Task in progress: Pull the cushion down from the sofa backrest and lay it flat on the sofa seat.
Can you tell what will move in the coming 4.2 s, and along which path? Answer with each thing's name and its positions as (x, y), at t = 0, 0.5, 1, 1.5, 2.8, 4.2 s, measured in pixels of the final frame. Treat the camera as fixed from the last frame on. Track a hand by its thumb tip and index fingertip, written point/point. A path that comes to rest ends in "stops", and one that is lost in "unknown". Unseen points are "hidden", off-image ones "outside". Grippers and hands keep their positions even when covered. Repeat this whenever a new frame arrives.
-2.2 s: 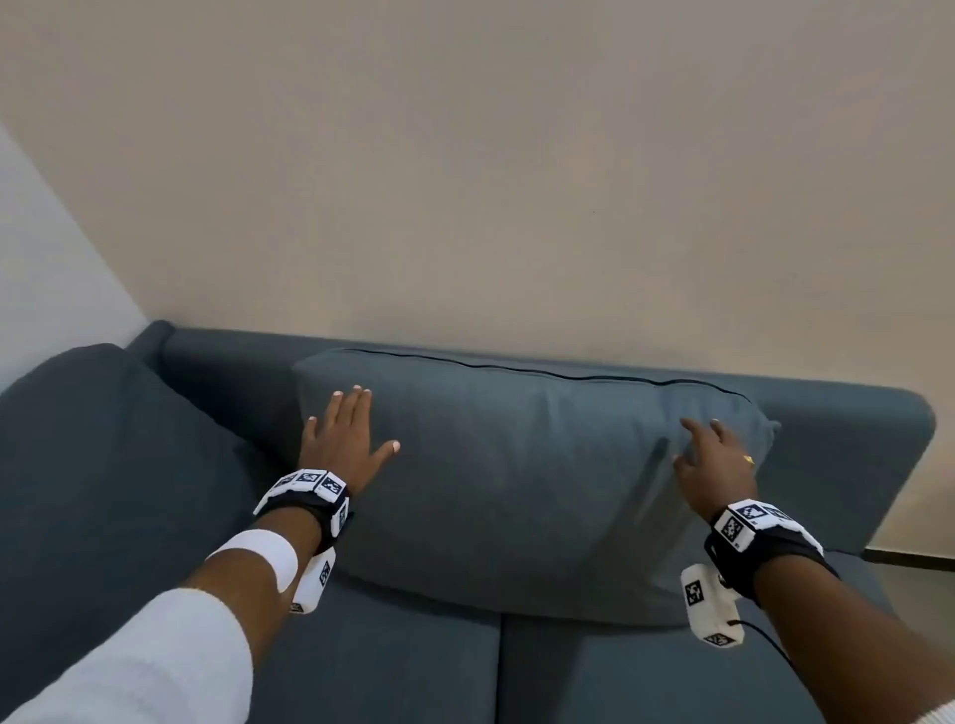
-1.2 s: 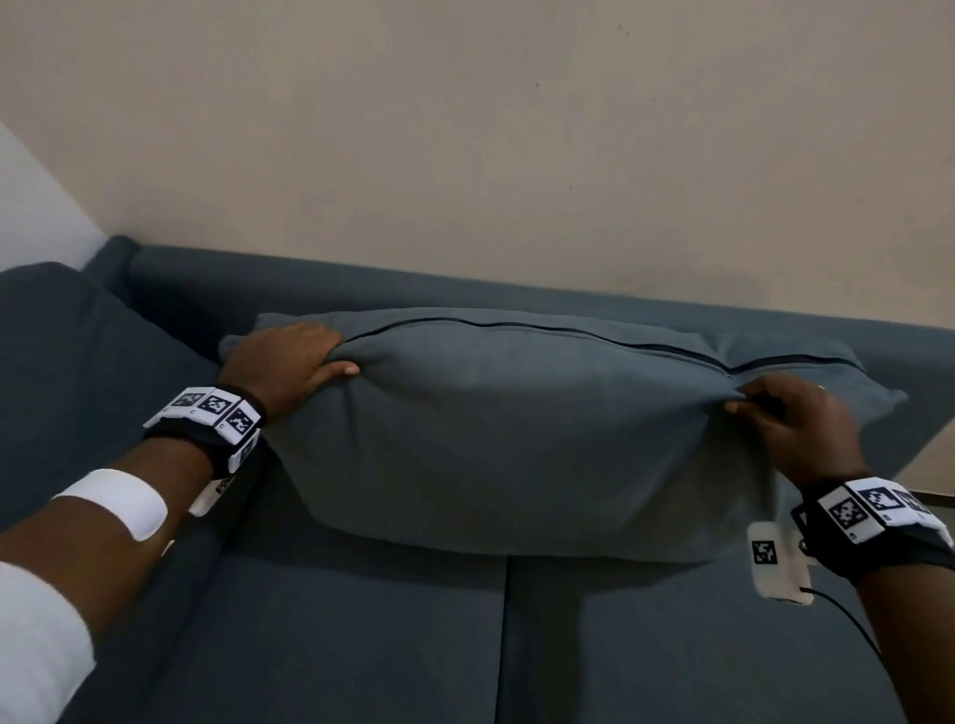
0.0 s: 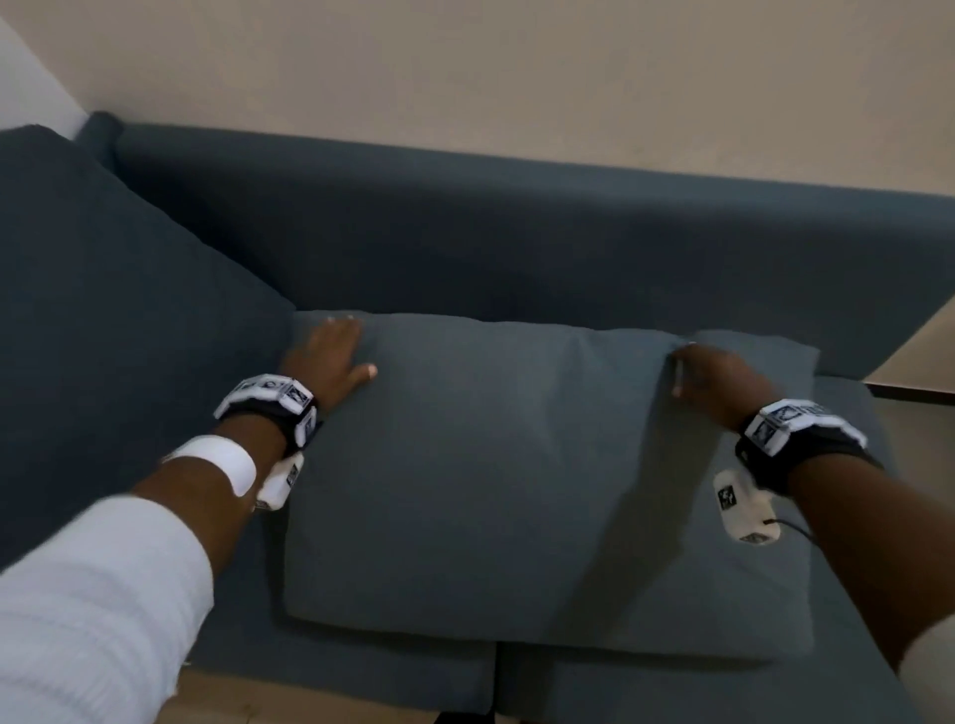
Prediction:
gray-blue rectangular sofa cushion: (545, 478) (540, 449) stops
left hand: (372, 361)/(357, 329) (394, 526)/(393, 452) (372, 545)/(302, 492) (342, 544)/(292, 488) (367, 382)/(341, 348) (551, 368)/(524, 321)
right hand: (683, 396)/(675, 360) (596, 540)/(611, 461) (396, 557)/(401, 477) (347, 540)/(328, 486) (366, 359)/(362, 315) (574, 350)/(597, 301)

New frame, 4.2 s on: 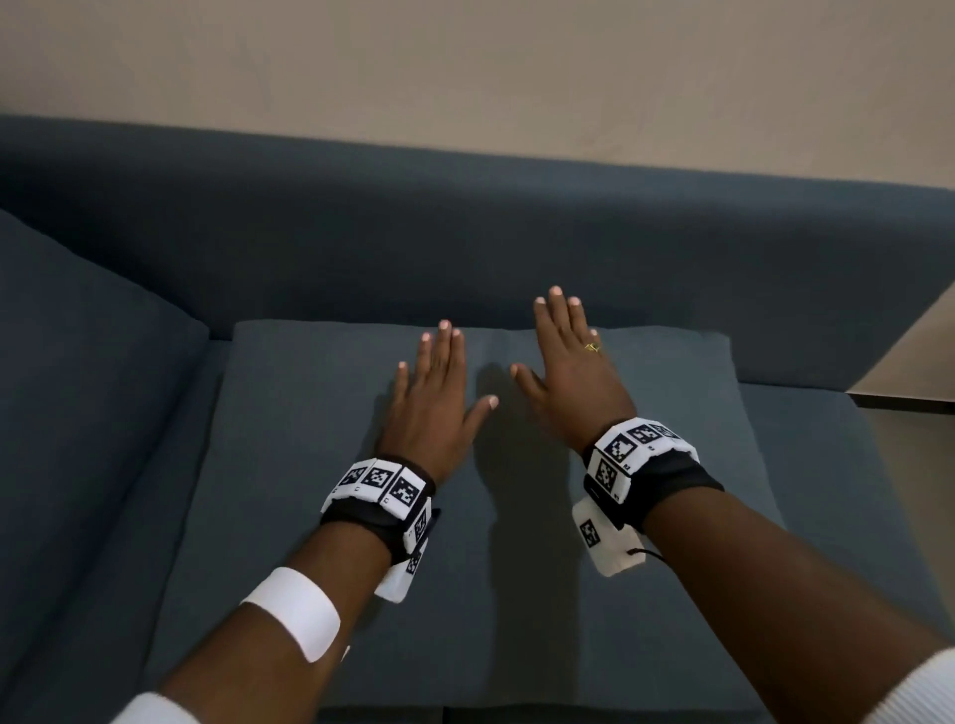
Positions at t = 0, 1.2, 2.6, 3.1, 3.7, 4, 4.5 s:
left hand: (489, 397)/(455, 339) (654, 343)/(637, 300) (693, 581)/(672, 491) (686, 660)/(680, 564) (544, 715)/(546, 620) (515, 695)/(491, 595) (570, 554)/(552, 464)
right hand: (517, 372)/(543, 312) (672, 331)/(696, 285) (743, 574)/(735, 509) (772, 644)/(828, 588) (604, 693)/(617, 616) (527, 652)/(543, 571) (586, 501)/(612, 440)

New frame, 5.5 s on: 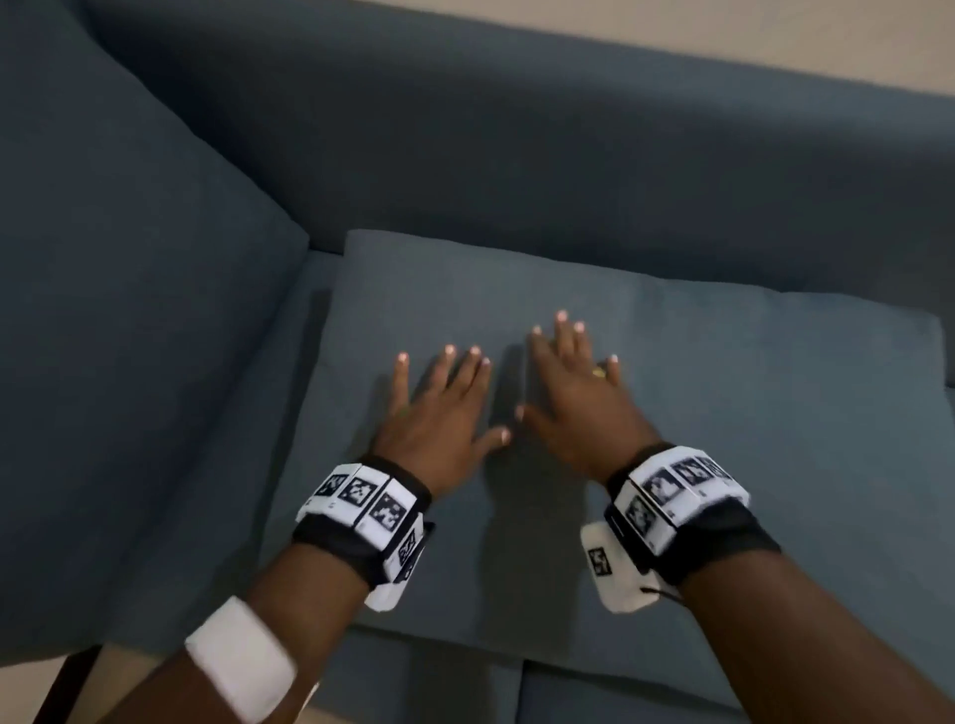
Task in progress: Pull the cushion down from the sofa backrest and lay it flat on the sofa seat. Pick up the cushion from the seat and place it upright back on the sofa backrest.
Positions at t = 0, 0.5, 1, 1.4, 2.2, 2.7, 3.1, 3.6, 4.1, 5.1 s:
gray-blue rectangular sofa cushion: (634, 455) (634, 455) (634, 455) (634, 455) (634, 455) (634, 455) (627, 441) (668, 488) (664, 469) (626, 402)
left hand: (506, 415)/(483, 344) (432, 570)/(402, 479) (455, 646)/(436, 553) outside/(528, 658) outside (463, 616)/(467, 614) (405, 575)/(415, 628) (331, 383)/(341, 489) (437, 255)/(420, 375) (178, 225)/(168, 128)
right hand: (525, 408)/(542, 329) (463, 547)/(463, 459) (510, 634)/(477, 575) outside/(570, 672) outside (715, 657)/(679, 657) (783, 655)/(764, 703) outside outside outside

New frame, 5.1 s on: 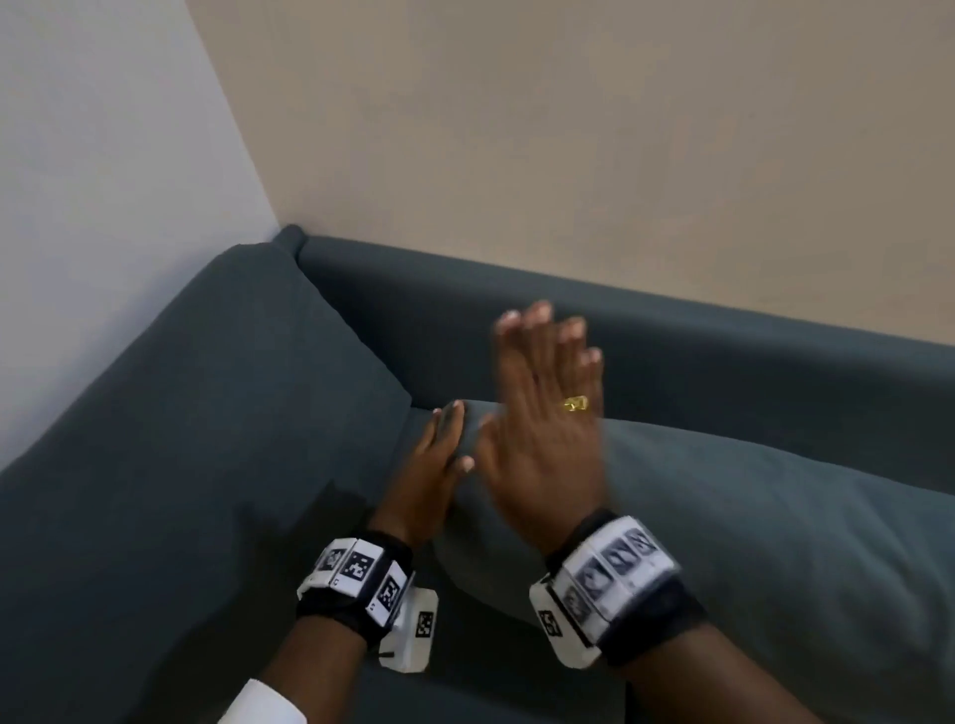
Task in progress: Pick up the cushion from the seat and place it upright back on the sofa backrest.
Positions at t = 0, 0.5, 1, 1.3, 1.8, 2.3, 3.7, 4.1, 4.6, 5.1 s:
gray-blue rectangular sofa cushion: (724, 560) (738, 563) (779, 561) (747, 579) (717, 544) (725, 558) (747, 537) (706, 490) (676, 456) (681, 460)
left hand: (464, 456)/(458, 401) (451, 447)/(454, 404) (592, 467)/(524, 392) (698, 551)/(672, 452) (688, 500)/(695, 442) (840, 568)/(797, 464) (781, 542)/(760, 431) (626, 466)/(631, 387) (523, 450)/(474, 413) (516, 437)/(501, 426)
right hand: (483, 419)/(498, 342) (521, 497)/(552, 423) (666, 506)/(690, 434) (744, 527)/(754, 461) (857, 573)/(901, 496) outside (938, 622)/outside (864, 510)/(905, 443) (875, 535)/(930, 526) (907, 527)/(905, 569)

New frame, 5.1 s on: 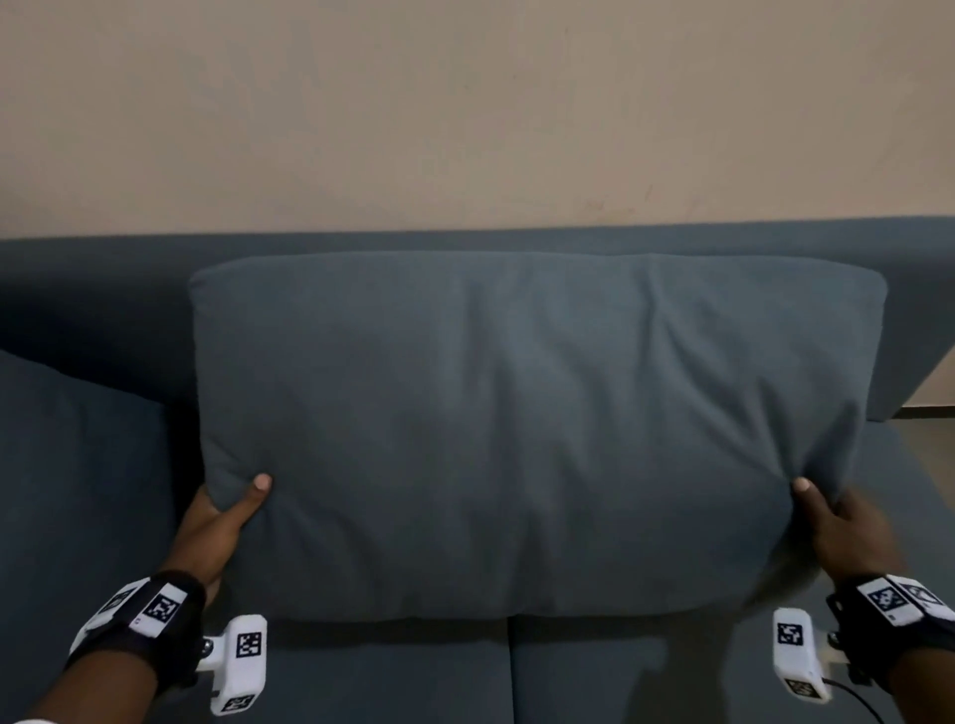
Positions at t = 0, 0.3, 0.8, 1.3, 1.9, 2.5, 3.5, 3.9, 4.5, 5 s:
gray-blue rectangular sofa cushion: (530, 436) (566, 545) (549, 600) (524, 587) stops
left hand: (269, 475)/(265, 459) (243, 602)/(242, 585) (322, 626)/(239, 587) (298, 507)/(257, 456) (322, 472)/(309, 422) (457, 452)/(436, 405) (711, 500)/(678, 436) (765, 471)/(745, 407) (838, 559)/(813, 471) (846, 685)/(818, 575)
right hand: (785, 466)/(795, 512) (889, 556)/(890, 598) (625, 561)/(672, 556) (273, 457)/(276, 398) (318, 427)/(348, 379) (481, 452)/(477, 401) (701, 446)/(700, 392) (773, 433)/(784, 383) (868, 542)/(885, 486) (857, 654)/(878, 585)

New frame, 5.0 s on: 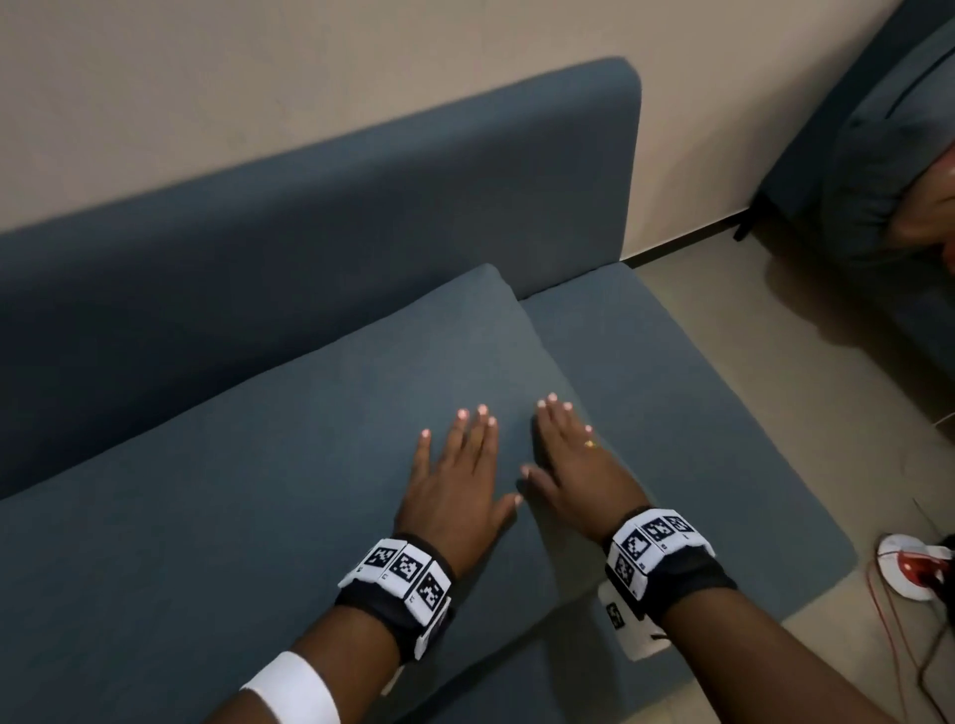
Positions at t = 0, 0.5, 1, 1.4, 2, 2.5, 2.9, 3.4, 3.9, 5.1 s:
left hand: (515, 491)/(486, 416) (518, 640)/(528, 550) (487, 684)/(463, 588) (418, 605)/(369, 532) (367, 477)/(312, 423) (237, 490)/(180, 449) (117, 587)/(61, 538) outside outside outside
right hand: (525, 464)/(542, 403) (557, 615)/(574, 527) (530, 625)/(553, 543) (430, 575)/(438, 490) (365, 450)/(363, 372) (240, 473)/(236, 399) (134, 547)/(141, 467) outside outside outside

